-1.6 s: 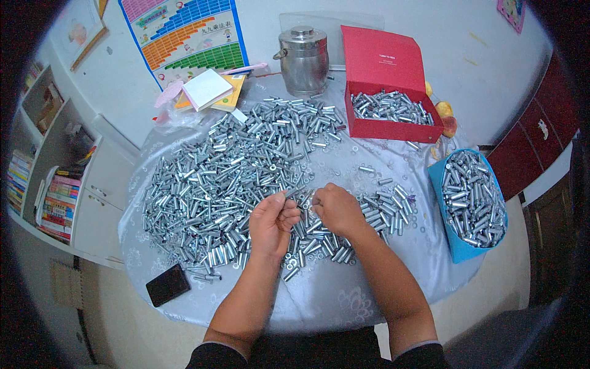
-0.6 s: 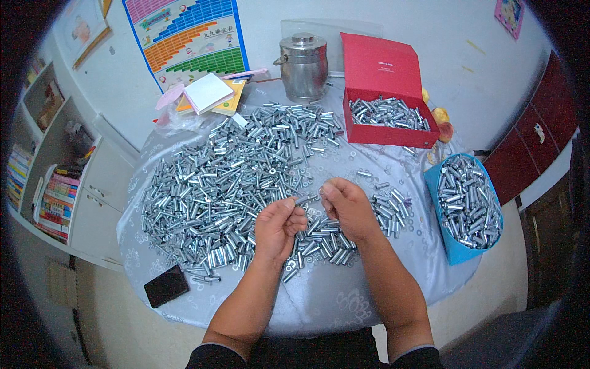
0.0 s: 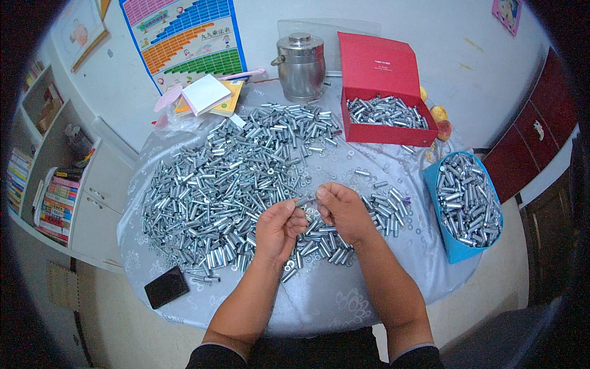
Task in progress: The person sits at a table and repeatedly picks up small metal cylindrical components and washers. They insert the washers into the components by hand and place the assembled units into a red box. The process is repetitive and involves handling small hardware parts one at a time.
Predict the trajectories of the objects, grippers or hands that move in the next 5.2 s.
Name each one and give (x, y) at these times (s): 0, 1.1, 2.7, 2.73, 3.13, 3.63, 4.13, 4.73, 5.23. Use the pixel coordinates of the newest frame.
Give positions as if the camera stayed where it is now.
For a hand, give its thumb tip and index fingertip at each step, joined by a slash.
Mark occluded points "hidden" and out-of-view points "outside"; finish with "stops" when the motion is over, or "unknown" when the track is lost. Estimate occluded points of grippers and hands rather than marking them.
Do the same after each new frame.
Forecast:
silver expansion bolt with sleeve: (305, 200) (297, 197) (312, 205) (312, 205) (319, 211) (318, 209) (329, 215) (356, 217) (372, 204)
left hand: (287, 204)/(296, 202) (280, 200)/(288, 199) (295, 205)/(302, 204) (296, 206)/(303, 204) (304, 211)/(310, 208) (303, 210)/(310, 207) (316, 216)/(321, 212) (344, 225)/(348, 214) (360, 206)/(363, 201)
right hand: (320, 190)/(318, 198) (323, 203)/(333, 199) (325, 209)/(324, 200) (325, 209)/(325, 200) (331, 204)/(332, 212) (332, 206)/(331, 218) (343, 210)/(340, 223) (371, 212)/(366, 225) (386, 199)/(381, 216)

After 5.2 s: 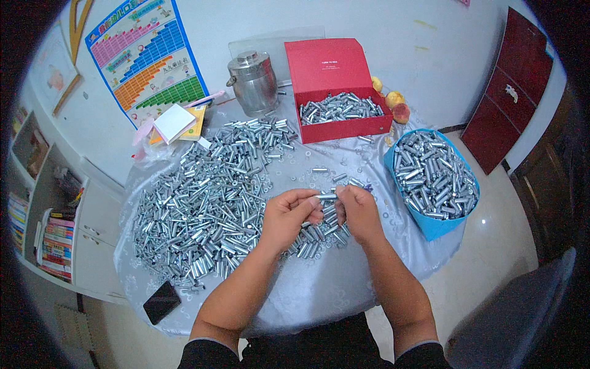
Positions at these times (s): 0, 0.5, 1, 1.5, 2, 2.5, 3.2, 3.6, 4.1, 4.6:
silver expansion bolt with sleeve: (326, 196) (331, 171) (322, 127) hidden hidden hidden hidden hidden hidden hidden
left hand: (313, 200)/(317, 195) (319, 172)/(323, 168) (313, 131)/(314, 125) (314, 123)/(312, 122) (304, 143)/(305, 131) (263, 178)/(262, 172) (265, 195)/(260, 191) (260, 203)/(258, 197) (256, 209)/(251, 201) (257, 210)/(257, 202)
right hand: (340, 189)/(339, 206) (343, 164)/(343, 182) (333, 123)/(334, 137) (331, 116)/(336, 119) (317, 152)/(319, 150) (321, 174)/(323, 167) (330, 177)/(326, 170) (292, 205)/(288, 196) stops

